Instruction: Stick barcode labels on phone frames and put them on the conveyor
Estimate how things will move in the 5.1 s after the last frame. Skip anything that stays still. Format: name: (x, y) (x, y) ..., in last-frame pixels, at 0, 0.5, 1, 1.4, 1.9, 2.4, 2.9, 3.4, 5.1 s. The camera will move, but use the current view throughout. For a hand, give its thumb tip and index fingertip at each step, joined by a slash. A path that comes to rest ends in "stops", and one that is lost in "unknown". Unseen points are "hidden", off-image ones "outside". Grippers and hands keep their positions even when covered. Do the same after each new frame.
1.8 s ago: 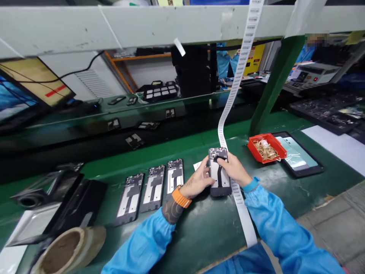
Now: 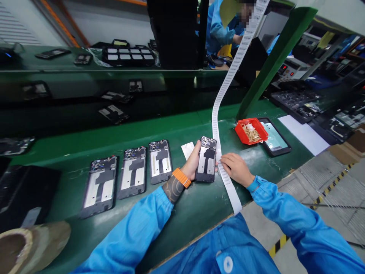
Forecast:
black phone frame: (206, 159) (207, 160) (207, 161) (207, 161) (203, 151) (179, 152) (182, 152) (189, 144) hidden
small white barcode label: hidden hidden hidden hidden (226, 140) (185, 172) (184, 176) hidden hidden
left hand: (200, 141)/(218, 151) (200, 142)/(219, 152) (201, 142)/(217, 153) (202, 142)/(218, 153) (190, 135)/(207, 139) (189, 137)/(189, 143) (180, 136)/(188, 146) (172, 128)/(186, 132) unknown
right hand: (223, 164)/(217, 162) (223, 165)/(217, 162) (224, 165)/(218, 160) (224, 166)/(220, 167) (225, 141)/(227, 143) (184, 169)/(189, 171) (183, 174)/(190, 175) (196, 150)/(194, 149) unknown

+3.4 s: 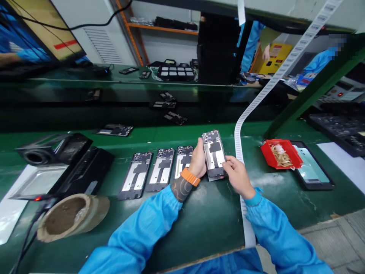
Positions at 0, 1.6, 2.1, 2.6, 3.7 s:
black phone frame: (214, 155) hidden (179, 93) stops
black phone frame: (164, 104) (164, 104) (166, 101) (168, 97) (236, 173)

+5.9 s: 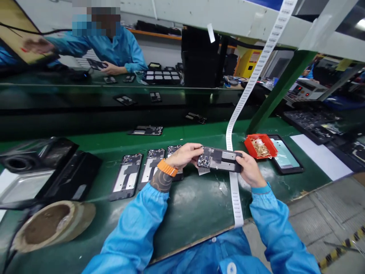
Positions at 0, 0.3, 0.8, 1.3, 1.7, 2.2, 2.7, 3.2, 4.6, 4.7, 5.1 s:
black phone frame: (220, 159) (209, 148) (180, 94) (170, 95) stops
black phone frame: (196, 117) (196, 117) (196, 117) (203, 118) (214, 129) (215, 160) (206, 162) (207, 162) (206, 164) (206, 166) (209, 166)
left hand: (206, 150)/(206, 153) (197, 145)/(195, 147) (188, 96)/(185, 95) (198, 125)/(201, 114) (215, 138)/(207, 128) (216, 162)/(214, 153) (209, 148)/(211, 148) (208, 146)/(212, 150) (201, 141)/(209, 155) (202, 141)/(212, 155) (201, 143)/(214, 150)
right hand: (235, 156)/(232, 153) (229, 146)/(227, 144) (220, 152)/(219, 154) (221, 150)/(220, 154) (223, 146)/(222, 140) (214, 148)/(213, 148) (209, 156)/(212, 151) (215, 151)/(218, 154) (205, 162)/(203, 162) (206, 162)/(204, 163) (207, 164)/(208, 167)

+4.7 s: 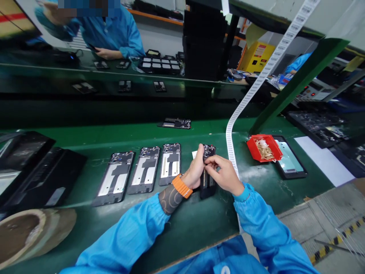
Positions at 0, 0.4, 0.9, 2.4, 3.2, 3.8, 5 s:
black phone frame: (208, 171) (207, 171) (220, 166) (222, 171) stops
left hand: (204, 142)/(214, 158) (202, 144)/(216, 152) (219, 139)/(234, 152) (227, 146)/(236, 160) unknown
right hand: (207, 166)/(205, 166) (209, 169)/(210, 172) (276, 141)/(273, 144) (253, 172)/(253, 176) (271, 146)/(271, 149) (259, 168)/(256, 169) (236, 187)/(229, 182)

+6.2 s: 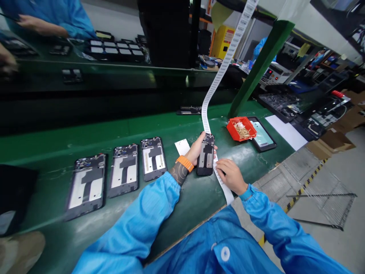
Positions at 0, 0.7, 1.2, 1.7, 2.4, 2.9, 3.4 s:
black phone frame: (206, 155) (175, 146) (181, 146) (186, 132) (155, 105) (140, 94) (117, 79)
black phone frame: (190, 110) (190, 110) (190, 110) (190, 110) (190, 110) (190, 110) (212, 94)
small white barcode label: (216, 164) (178, 160) (179, 163) hidden hidden hidden hidden
left hand: (204, 132)/(216, 144) (176, 127)/(181, 128) (183, 127)/(185, 130) (146, 119)/(165, 119) (149, 95)/(153, 97) unknown
right hand: (217, 168)/(213, 169) (177, 160)/(181, 158) (179, 160)/(183, 160) (198, 137)/(195, 136) (214, 131)/(213, 129) (217, 130)/(213, 129) (216, 129)/(213, 130)

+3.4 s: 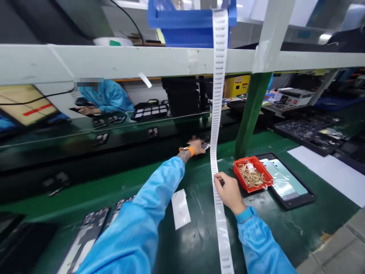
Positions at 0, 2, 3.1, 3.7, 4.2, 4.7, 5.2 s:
black phone frame: (202, 145) (142, 228) (171, 222) (203, 242) (199, 244) (193, 246) (190, 251)
left hand: (207, 135)/(205, 135) (161, 185)/(183, 191) (168, 186)/(192, 191) (207, 197)/(225, 216) (204, 194)/(225, 216) (204, 194)/(223, 215) (205, 195)/(223, 219)
right hand: (216, 178)/(213, 179) (182, 219)/(184, 225) (204, 201)/(205, 207) (269, 184)/(269, 173) (230, 254)/(222, 241) (228, 262)/(221, 257) (225, 262)/(218, 257)

